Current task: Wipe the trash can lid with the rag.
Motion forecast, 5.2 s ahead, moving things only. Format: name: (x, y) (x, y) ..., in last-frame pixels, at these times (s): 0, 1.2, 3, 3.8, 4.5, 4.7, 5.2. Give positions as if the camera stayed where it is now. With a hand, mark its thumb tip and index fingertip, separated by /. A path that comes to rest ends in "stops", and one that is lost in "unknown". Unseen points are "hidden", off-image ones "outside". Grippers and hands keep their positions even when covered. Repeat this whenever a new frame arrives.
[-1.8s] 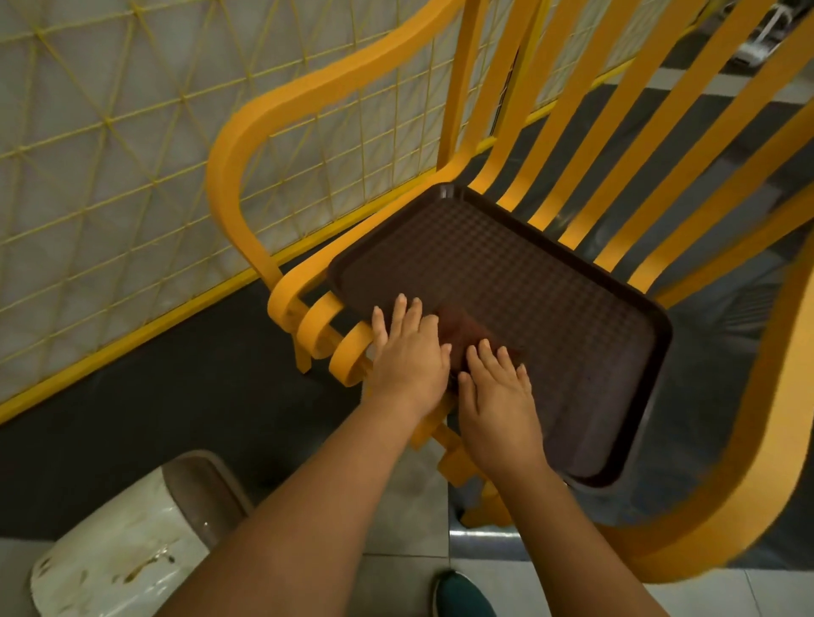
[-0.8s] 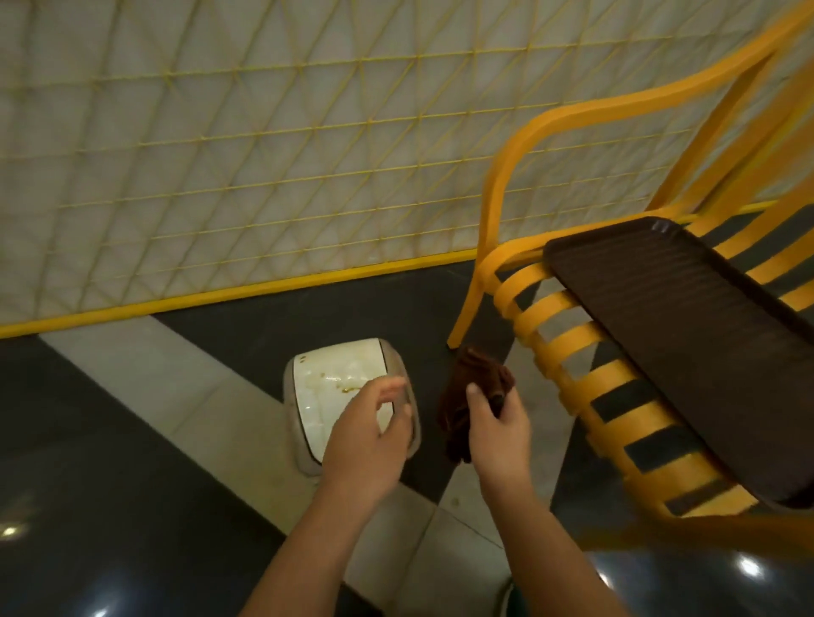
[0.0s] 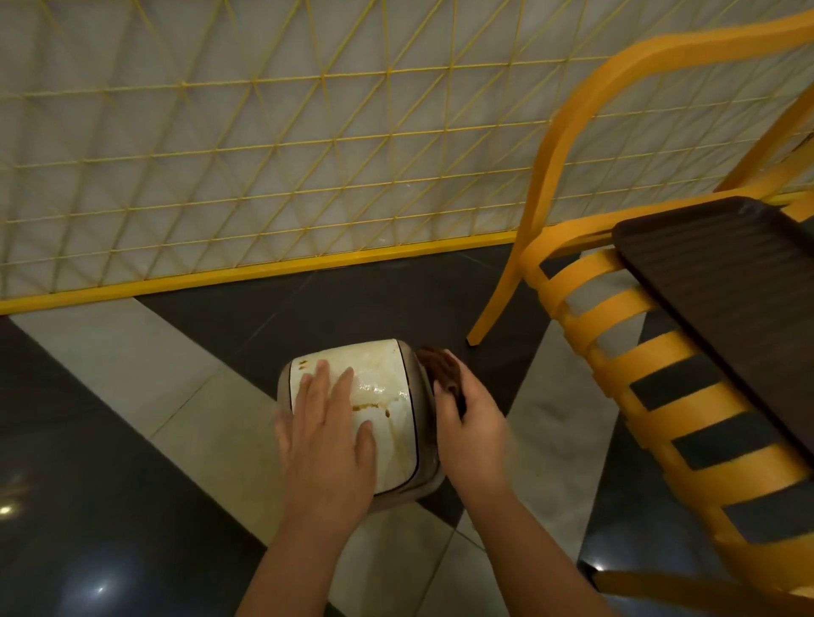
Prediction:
dark brown rag: (441, 373) (393, 414) (391, 558) (400, 547) (411, 484) (400, 423) (413, 442)
small trash can with white swing lid: (357, 420) (333, 470) stops
left hand: (365, 411)/(344, 358) (361, 423)/(356, 374) (358, 434)/(354, 383) (360, 428)/(352, 379) (358, 444)/(351, 381) stops
right hand: (442, 382)/(443, 349) (400, 443)/(391, 393) (404, 577)/(377, 549) (397, 568)/(385, 532) (421, 500)/(408, 459) (411, 439)/(399, 405) (422, 455)/(408, 425)

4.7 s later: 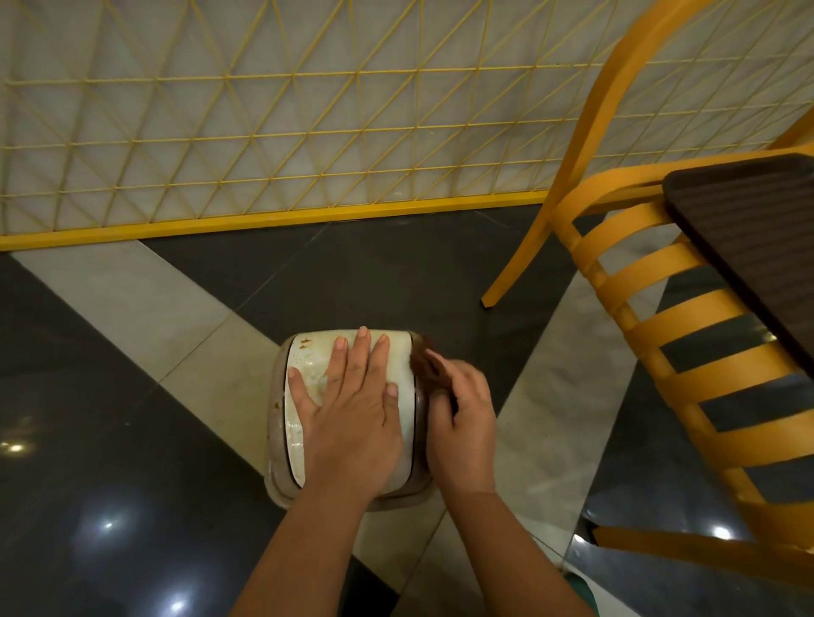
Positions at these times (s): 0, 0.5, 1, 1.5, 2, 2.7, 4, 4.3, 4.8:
dark brown rag: (426, 371) (438, 391) (446, 422) (443, 456) (444, 396) (447, 410) (447, 466) (446, 409) (446, 383)
right hand: (437, 387)/(425, 353) (446, 404)/(433, 373) (450, 430)/(440, 402) (439, 475)/(433, 435) (450, 399)/(437, 373) (454, 417)/(437, 394) (453, 465)/(440, 433) (445, 425)/(436, 393) (446, 393)/(431, 368)

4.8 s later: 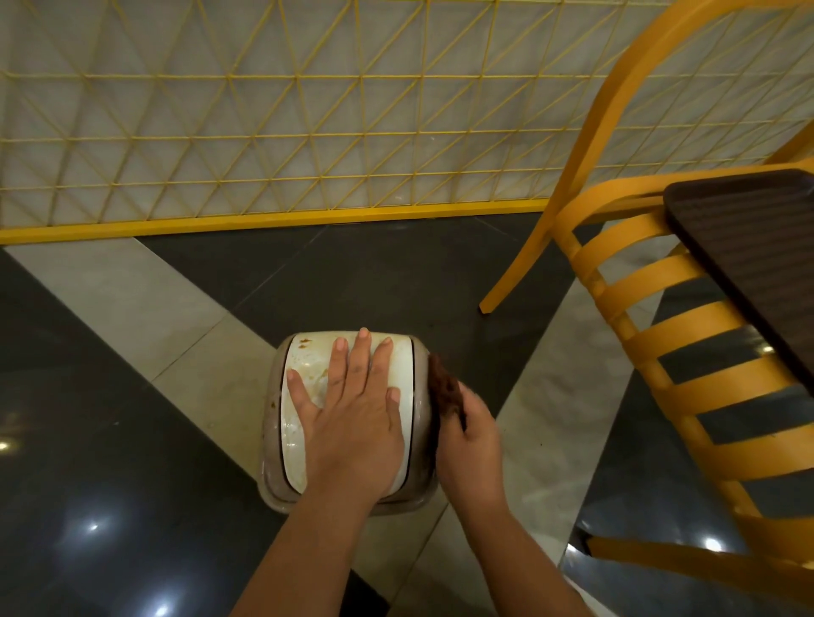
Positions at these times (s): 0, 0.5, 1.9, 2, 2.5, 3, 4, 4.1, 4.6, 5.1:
dark brown rag: (444, 389) (443, 396) (399, 496) (431, 525) (390, 485) (372, 521) (411, 435) (403, 461) (409, 467) (393, 416)
small trash can with white swing lid: (350, 420) (347, 418) (333, 403) (331, 402) (331, 396) (328, 398) (323, 401) (323, 402) (316, 403) (301, 397)
left hand: (389, 385)/(382, 327) (390, 377)/(384, 325) (393, 380)/(389, 327) (391, 381)/(389, 327) (394, 381)/(388, 328) (391, 380)/(384, 326) (390, 379)/(380, 325) (389, 379)/(382, 327) (377, 410)/(381, 346) (347, 402)/(314, 342)
right hand: (444, 399)/(428, 373) (445, 409)/(428, 383) (421, 508)/(394, 483) (445, 490)/(427, 484) (405, 448)/(415, 436) (388, 471)/(402, 457) (415, 439)/(424, 416) (414, 447)/(418, 430) (423, 431)/(417, 421) (393, 416)/(393, 391)

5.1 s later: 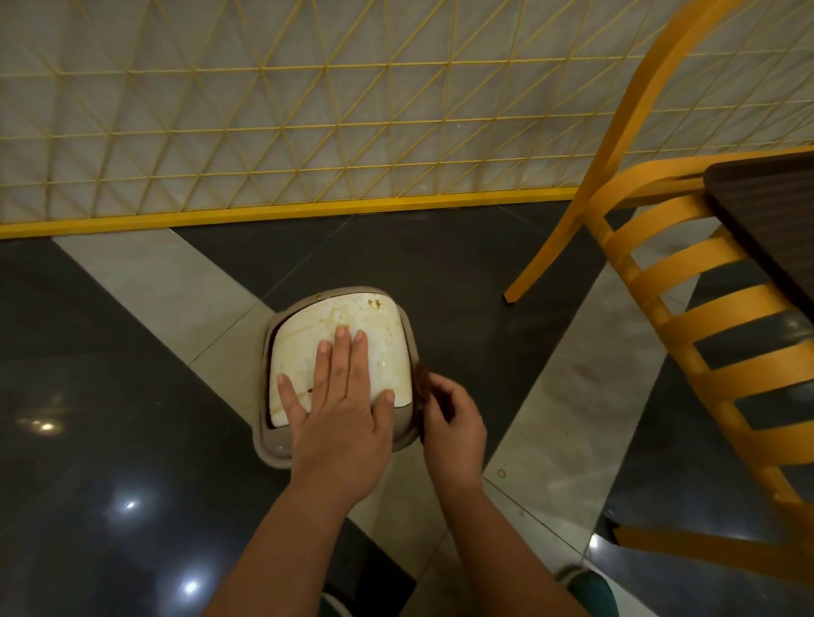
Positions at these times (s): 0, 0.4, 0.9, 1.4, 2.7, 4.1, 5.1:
dark brown rag: (424, 397) (419, 432) (416, 477) (408, 472) (420, 448) (421, 446) (434, 403)
small trash can with white swing lid: (340, 373) (337, 371) (361, 381) (356, 372) (357, 370) (355, 367) (360, 375)
left hand: (382, 379)/(351, 320) (380, 379)/(351, 320) (388, 400)/(382, 336) (384, 392)/(378, 330) (386, 389)/(381, 327) (389, 387)/(381, 325) (387, 388)/(385, 332)
right hand: (424, 397)/(423, 373) (425, 403)/(426, 386) (437, 438)/(437, 428) (424, 449)/(427, 427) (433, 434)/(427, 407) (437, 434)/(432, 412) (445, 382)/(445, 364)

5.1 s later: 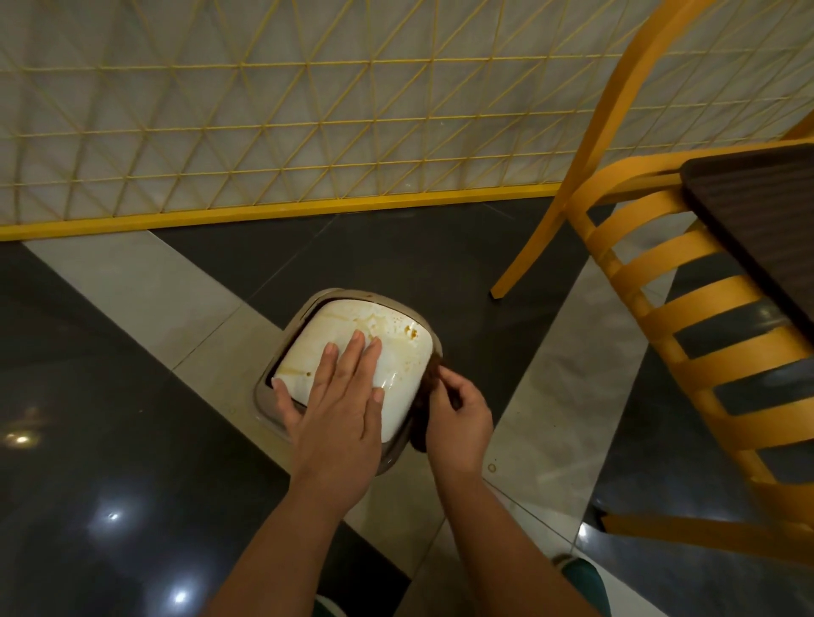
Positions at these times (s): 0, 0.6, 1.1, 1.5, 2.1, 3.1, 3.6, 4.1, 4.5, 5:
dark brown rag: (425, 401) (403, 444) (404, 445) (427, 380) (415, 416) (420, 359) (419, 336) (416, 325) (412, 356) (404, 378)
left hand: (377, 387)/(374, 332) (376, 386)/(374, 332) (376, 385)/(375, 331) (375, 380)/(370, 328) (377, 379)/(372, 328) (369, 379)/(373, 327) (370, 378)/(371, 325) (371, 376)/(372, 324) (373, 375)/(376, 325) (365, 367)/(376, 326)
right hand: (435, 379)/(434, 362) (417, 419)/(416, 399) (420, 431)/(418, 408) (443, 360)/(441, 343) (427, 400)/(420, 384) (433, 344)/(427, 325) (431, 328)/(424, 310) (429, 315)/(420, 299) (423, 352)/(415, 331) (414, 376)/(405, 353)

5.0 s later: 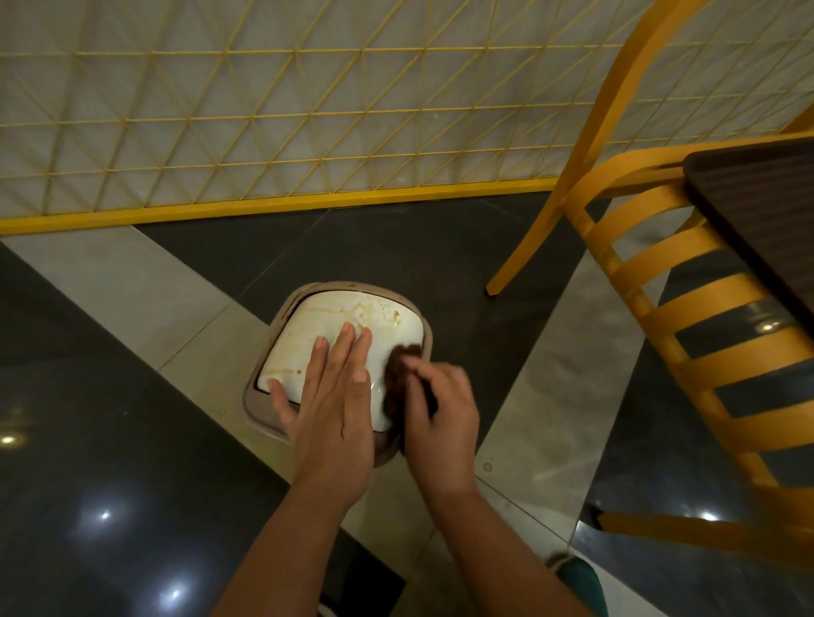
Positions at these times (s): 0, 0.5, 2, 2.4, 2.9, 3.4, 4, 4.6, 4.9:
dark brown rag: (398, 380) (386, 377) (419, 352) (404, 441) (381, 384) (391, 365) (396, 409) (395, 453) (396, 400)
small trash can with white swing lid: (338, 369) (339, 369) (324, 376) (316, 386) (308, 384) (309, 389) (304, 398) stops
left hand: (356, 371)/(368, 326) (359, 371)/(368, 326) (358, 412)/(324, 319) (355, 432)/(318, 325) (369, 416)/(309, 325) (363, 429)/(321, 330) (348, 438)/(319, 333) stops
right hand: (408, 379)/(398, 355) (393, 381)/(381, 359) (427, 324)/(416, 309) (418, 420)/(407, 401) (386, 386)/(381, 366) (398, 353)/(386, 339) (395, 373)/(389, 360) (400, 410)/(392, 395) (402, 378)/(391, 362)

